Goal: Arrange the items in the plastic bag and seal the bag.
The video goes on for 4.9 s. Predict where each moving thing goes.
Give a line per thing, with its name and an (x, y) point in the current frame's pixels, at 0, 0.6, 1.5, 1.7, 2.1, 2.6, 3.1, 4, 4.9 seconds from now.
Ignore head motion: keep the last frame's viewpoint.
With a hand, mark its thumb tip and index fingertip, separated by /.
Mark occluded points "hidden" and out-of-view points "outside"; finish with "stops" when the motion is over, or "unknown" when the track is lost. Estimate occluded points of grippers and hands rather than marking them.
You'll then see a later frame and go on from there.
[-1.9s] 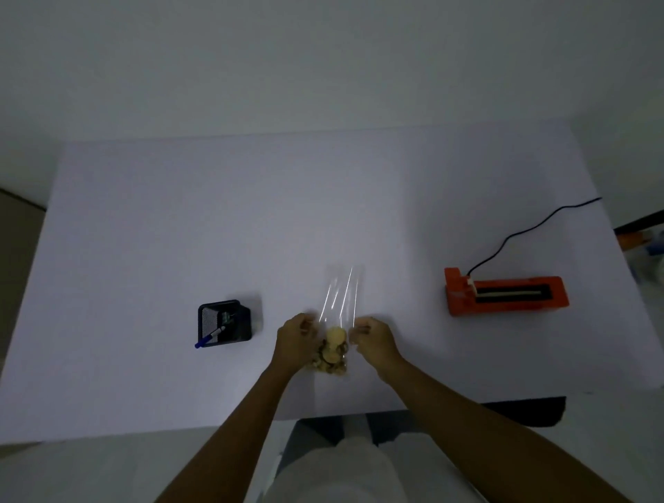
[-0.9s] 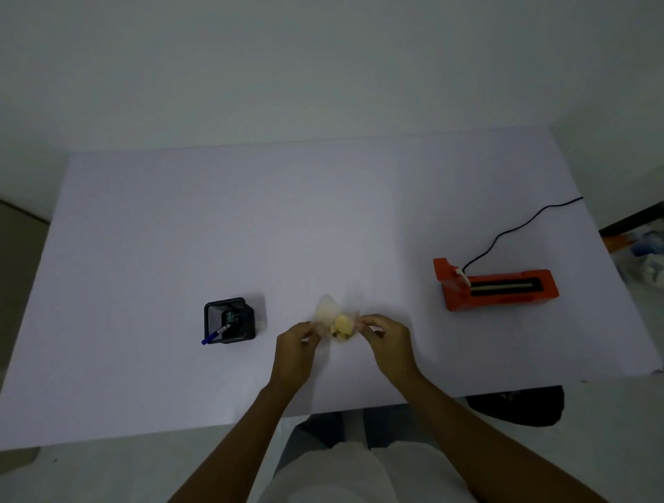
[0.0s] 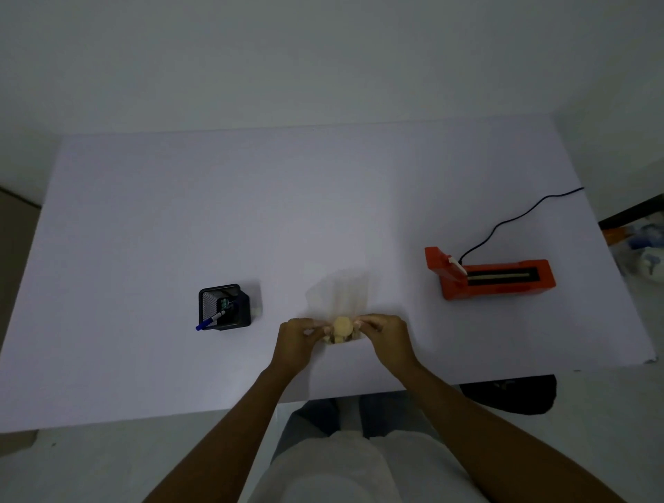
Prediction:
clear plastic bag of snacks: (342, 320) (343, 320) (342, 326) (343, 328) (345, 329) (345, 329) (344, 327) (351, 313) (359, 333)
left hand: (327, 329)/(331, 325) (326, 324)/(328, 323) (327, 325)/(326, 324) (331, 324)/(326, 327) (334, 324)/(322, 331) (335, 323)/(323, 327) (336, 323)/(325, 328) (374, 339)/(348, 334) (370, 338)/(354, 332)
right hand: (360, 326)/(358, 320) (359, 323)/(356, 319) (362, 327)/(360, 328) (361, 328)/(364, 332) (360, 332)/(371, 341) (367, 310)/(374, 320) (349, 308)/(341, 309) (360, 285)/(350, 288) (331, 300)/(320, 308)

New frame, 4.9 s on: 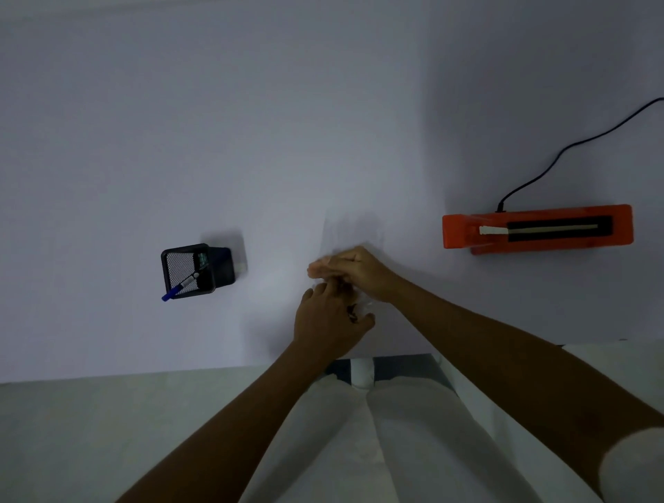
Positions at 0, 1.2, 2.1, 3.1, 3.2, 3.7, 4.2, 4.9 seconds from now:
clear plastic bag of snacks: (359, 301) (345, 282) (349, 297) (563, 306) (572, 299) (569, 292) (563, 293) (562, 297)
left hand: (372, 309)/(354, 295) (343, 232)/(327, 239) (344, 253)/(344, 253) (547, 273)/(536, 271) (559, 264)/(546, 262) (552, 251)/(539, 251) (539, 253)/(530, 256) (536, 254)/(527, 257)
right hand: (326, 259)/(313, 266) (346, 195)/(334, 199) (377, 272)/(367, 279) (599, 284)/(575, 300) (609, 273)/(585, 290) (600, 260)/(583, 274) (593, 262)/(576, 277) (589, 266)/(574, 278)

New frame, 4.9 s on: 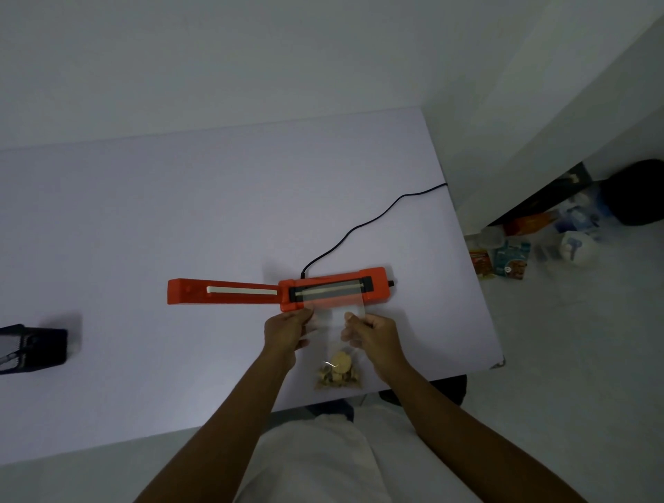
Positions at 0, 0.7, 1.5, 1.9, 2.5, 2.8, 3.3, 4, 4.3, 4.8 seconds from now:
left hand: (310, 311)/(308, 314) (291, 308)/(278, 313) (275, 298)/(269, 272) (314, 292)/(311, 267) (336, 292)/(337, 269) (338, 293)/(341, 272) stops
right hand: (348, 317)/(346, 328) (349, 318)/(346, 328) (346, 317)/(345, 328) (347, 317)/(346, 327) (346, 313)/(345, 323) (347, 314)/(345, 322) (352, 305)/(346, 320) (365, 288)/(342, 316) (365, 287)/(343, 313) (364, 291)/(345, 308)

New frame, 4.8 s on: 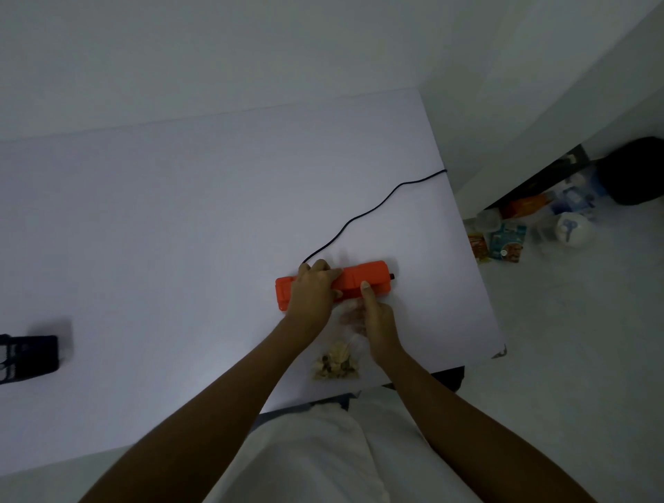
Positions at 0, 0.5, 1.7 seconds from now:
clear plastic bag of snacks: (338, 344) (335, 345) (317, 355)
left hand: (338, 291)/(340, 270) (322, 292)/(326, 267) (290, 338)/(292, 326)
right hand: (364, 287)/(345, 305) (354, 317)/(346, 325) (336, 334)/(329, 336)

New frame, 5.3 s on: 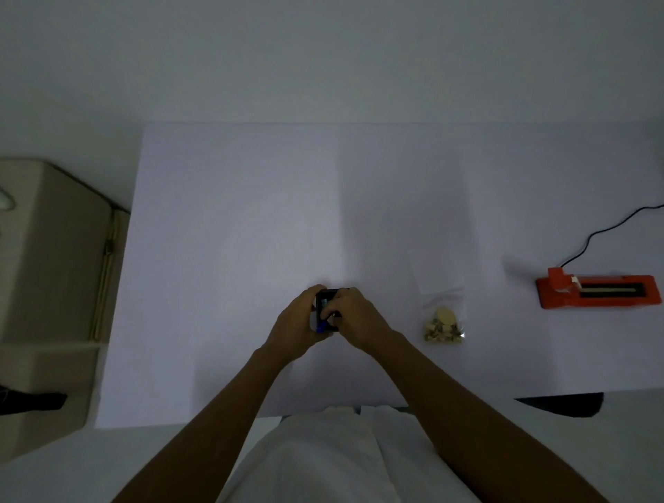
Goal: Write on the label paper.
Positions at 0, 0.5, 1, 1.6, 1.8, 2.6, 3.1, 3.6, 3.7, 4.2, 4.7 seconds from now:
black mesh pen holder: (324, 307) (312, 303) (314, 302) (302, 295) stops
blue marker pen: (322, 325) (360, 291) (364, 325) (362, 334) (352, 332) (411, 326) (420, 322) (414, 307) (446, 296) (400, 317) (396, 319)
small blue pen cap: hidden (377, 263) (366, 297) (356, 307) (346, 307) (384, 318) (388, 327) (379, 334) (377, 335) (300, 341) (306, 337)
left hand: (338, 332)/(327, 294) (313, 330)/(300, 282) (315, 327)/(304, 279) (298, 320)/(292, 275) (298, 320)/(291, 273) (367, 327)/(361, 311) (392, 331)/(381, 318) (389, 327)/(391, 349) (374, 332)/(378, 353) (298, 343)/(301, 349) (305, 342)/(301, 339)
right hand: (330, 321)/(322, 316) (366, 282)/(377, 266) (369, 322)/(360, 316) (358, 333)/(351, 324) (346, 325)/(350, 332) (393, 310)/(382, 324) (406, 301)/(394, 327) (396, 303)/(400, 314) (421, 290)/(427, 297) (381, 308)/(379, 330) (379, 312)/(376, 333)

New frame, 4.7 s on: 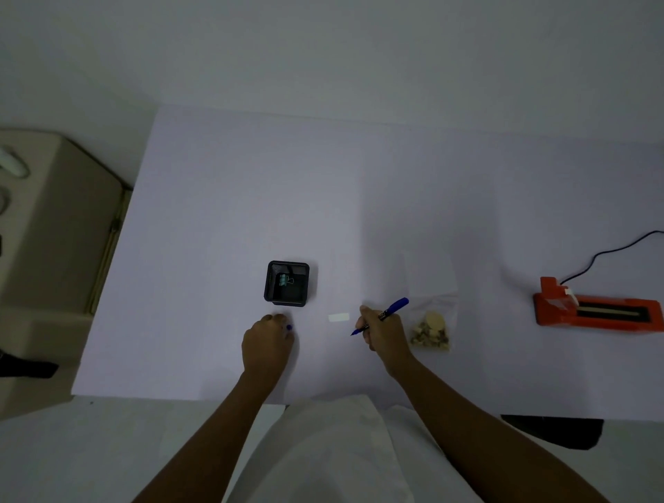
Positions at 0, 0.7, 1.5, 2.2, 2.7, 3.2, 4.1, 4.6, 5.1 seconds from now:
blue marker pen: (380, 316) (385, 311) (362, 322) (362, 317) stops
left hand: (287, 332)/(284, 328) (328, 327)/(333, 316) (340, 312)/(344, 319) (342, 315)/(345, 321) (341, 315)/(340, 321) stops
right hand: (364, 308)/(358, 329) (368, 307)/(363, 314) (350, 323)/(350, 307) (358, 318)/(354, 304) (346, 295)/(341, 309) (345, 300)/(343, 317) stops

